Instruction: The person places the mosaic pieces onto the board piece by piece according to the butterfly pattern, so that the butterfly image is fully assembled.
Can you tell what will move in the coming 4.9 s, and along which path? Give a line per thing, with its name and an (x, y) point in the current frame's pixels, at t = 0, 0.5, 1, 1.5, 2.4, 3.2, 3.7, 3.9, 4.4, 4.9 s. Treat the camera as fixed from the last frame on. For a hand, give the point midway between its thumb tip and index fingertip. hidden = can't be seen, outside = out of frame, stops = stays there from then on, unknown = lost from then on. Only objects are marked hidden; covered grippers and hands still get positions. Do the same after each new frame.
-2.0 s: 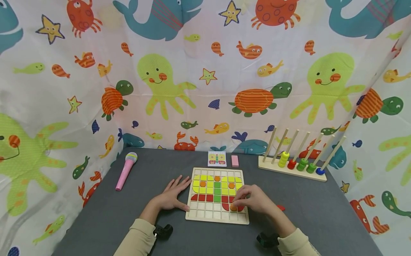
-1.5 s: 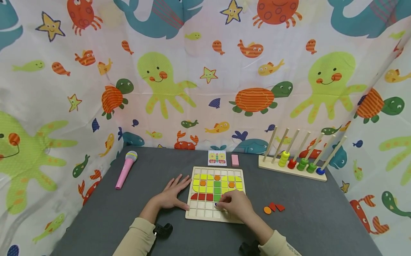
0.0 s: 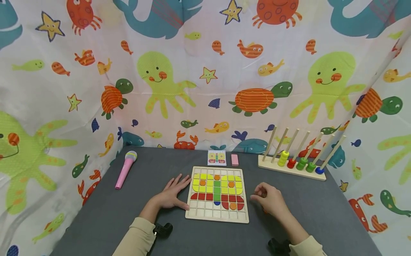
red quarter-circle mosaic piece: (280, 207) (280, 206) (281, 202) (258, 188) (210, 203) stops
right hand: (254, 193) (278, 204) (278, 202) (256, 189) (212, 199) (216, 195) (242, 196) (253, 199) (266, 207) (262, 204)

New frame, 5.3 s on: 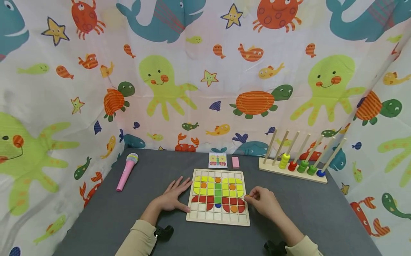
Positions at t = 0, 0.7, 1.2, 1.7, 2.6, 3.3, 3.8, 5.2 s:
orange round mosaic piece: (247, 197) (213, 200) (202, 206) (202, 206) (202, 206) (202, 206) (202, 206) hidden
red quarter-circle mosaic piece: (273, 208) (273, 208) (273, 208) (273, 208) hidden (275, 205) (256, 194) (194, 204)
right hand: (248, 197) (214, 199) (203, 203) (213, 197) (269, 202) (273, 206) (252, 196) (195, 202)

